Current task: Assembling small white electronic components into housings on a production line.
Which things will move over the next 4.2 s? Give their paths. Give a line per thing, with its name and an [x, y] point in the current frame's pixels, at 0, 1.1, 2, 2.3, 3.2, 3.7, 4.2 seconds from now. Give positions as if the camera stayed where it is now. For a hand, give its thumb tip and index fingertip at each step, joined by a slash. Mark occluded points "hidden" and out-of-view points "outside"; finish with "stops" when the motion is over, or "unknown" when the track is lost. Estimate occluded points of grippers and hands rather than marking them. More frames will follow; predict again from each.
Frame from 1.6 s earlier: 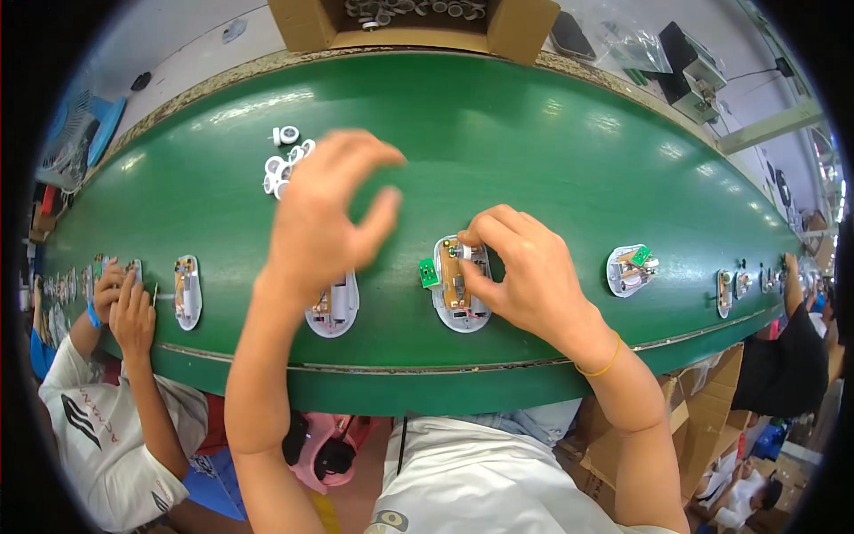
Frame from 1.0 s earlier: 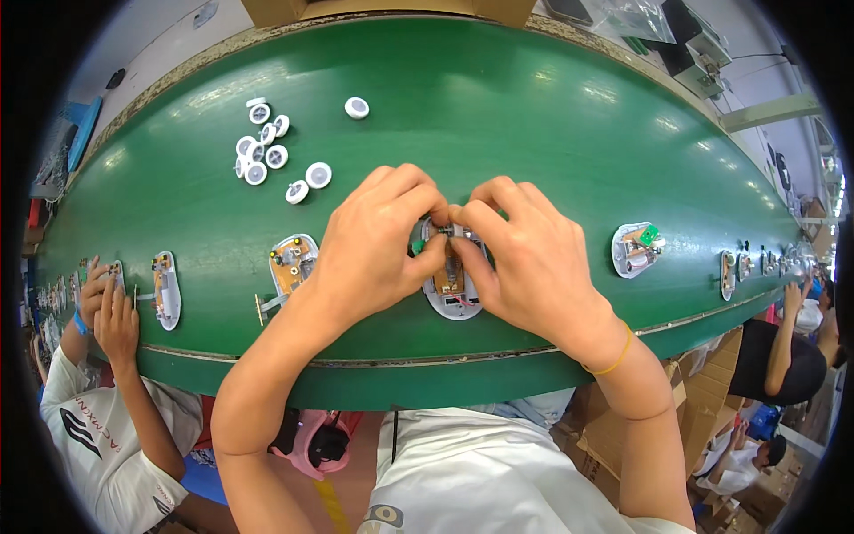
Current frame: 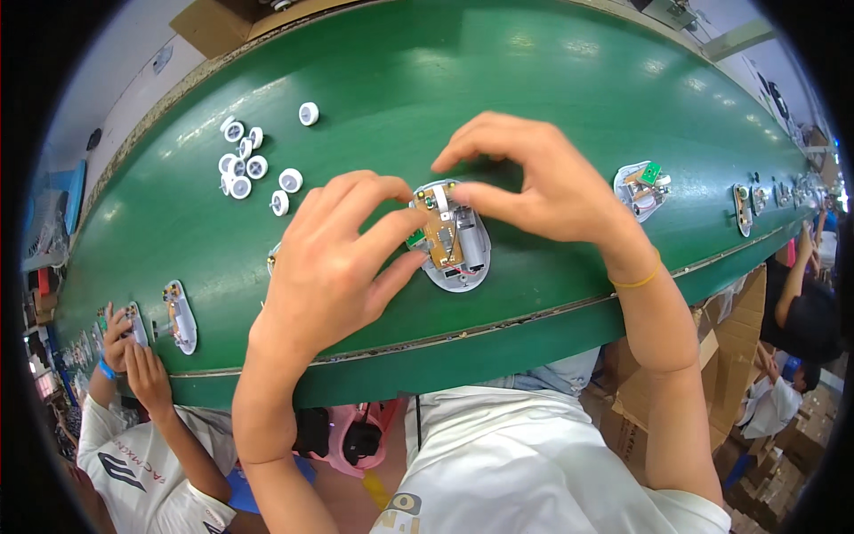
white mouse base with circuit board: [451, 236] [450, 235] [415, 178] [418, 176] [471, 162] stops
white mouse base with circuit board: [278, 263] [278, 263] [278, 263] [278, 263] [354, 257] [364, 256] [399, 262]
white scroll wheel: [442, 200] [442, 198] [450, 161] [451, 161] [489, 159] stops
white scroll wheel: [291, 180] [291, 180] [291, 180] [291, 180] [291, 180] [322, 186] [366, 247]
left hand: [404, 244]/[413, 219] [412, 268]/[423, 235] [368, 260]/[380, 229] [335, 257]/[341, 227] [385, 300]/[332, 264] [396, 303]/[345, 257] [426, 307]/[386, 257]
right hand: [468, 206]/[453, 182] [470, 185]/[460, 175] [443, 167]/[474, 154] [446, 170]/[473, 158] [340, 177]/[320, 166] [346, 194]/[322, 178] [390, 242]/[371, 224]

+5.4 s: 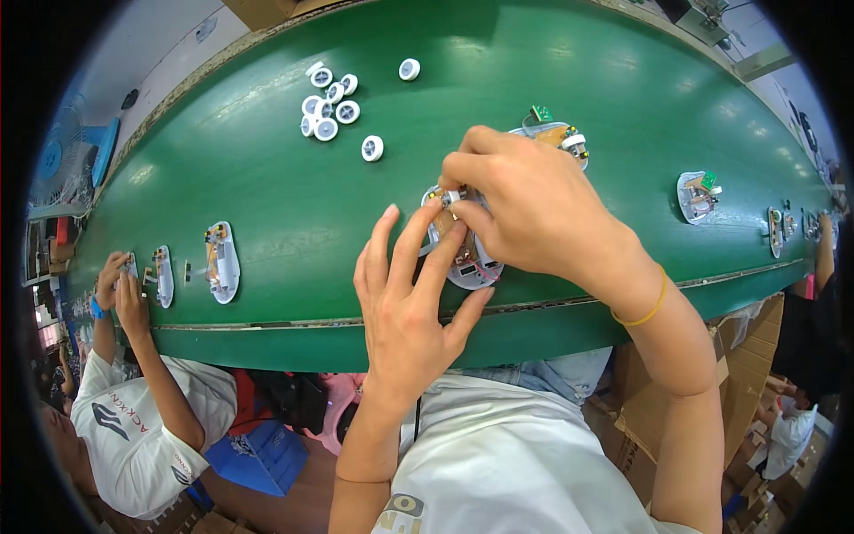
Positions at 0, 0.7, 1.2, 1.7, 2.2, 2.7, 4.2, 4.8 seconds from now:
white mouse base with circuit board: [462, 238] [465, 240] [463, 237] [463, 236] [441, 234] [402, 235] [405, 200] [405, 200]
white mouse base with circuit board: [222, 262] [222, 262] [222, 262] [222, 262] [222, 262] [221, 260] [314, 213] [315, 215]
white scroll wheel: [454, 198] [450, 195] [451, 195] [450, 190] [443, 205] [436, 221] hidden [471, 201]
white scroll wheel: [372, 148] [372, 148] [372, 148] [372, 148] [372, 148] [372, 148] [313, 170] [324, 179]
left hand: [473, 289]/[459, 232] [456, 289]/[453, 231] [452, 293]/[456, 234] [447, 292]/[456, 236] [365, 307]/[357, 272] [239, 290]/[215, 264] [247, 174]/[244, 148] [311, 196]/[302, 183]
right hand: [470, 198]/[474, 194] [461, 192]/[465, 188] [466, 194]/[455, 176] [478, 199]/[456, 177] [478, 235]/[442, 197] [436, 254]/[428, 208] [326, 185]/[310, 166] [335, 193]/[317, 168]

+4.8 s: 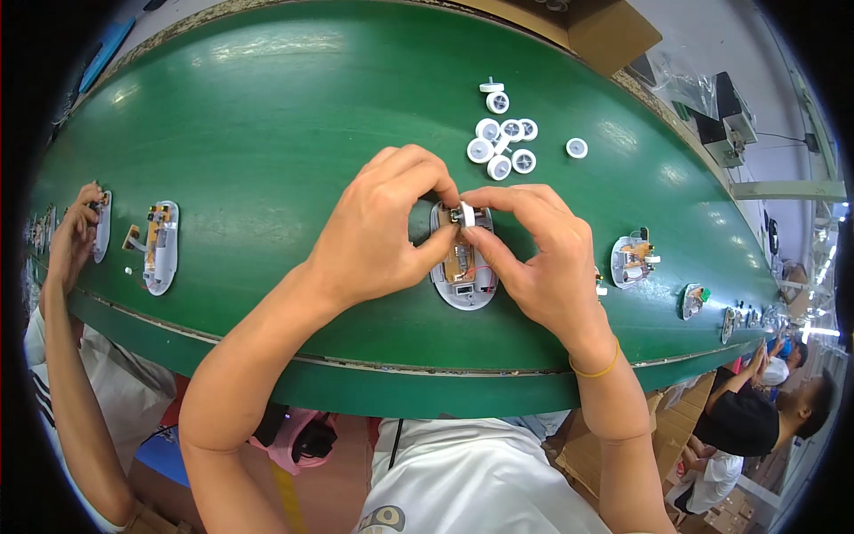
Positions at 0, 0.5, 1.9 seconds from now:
white mouse base with circuit board: [463, 256] [460, 259] [412, 264]
white scroll wheel: [467, 215] [464, 217] [439, 242]
left hand: [444, 227]/[448, 211] [437, 228]/[440, 212] [399, 218]/[411, 202]
right hand: [479, 236]/[479, 206] [478, 229]/[472, 202] [450, 253]/[466, 238]

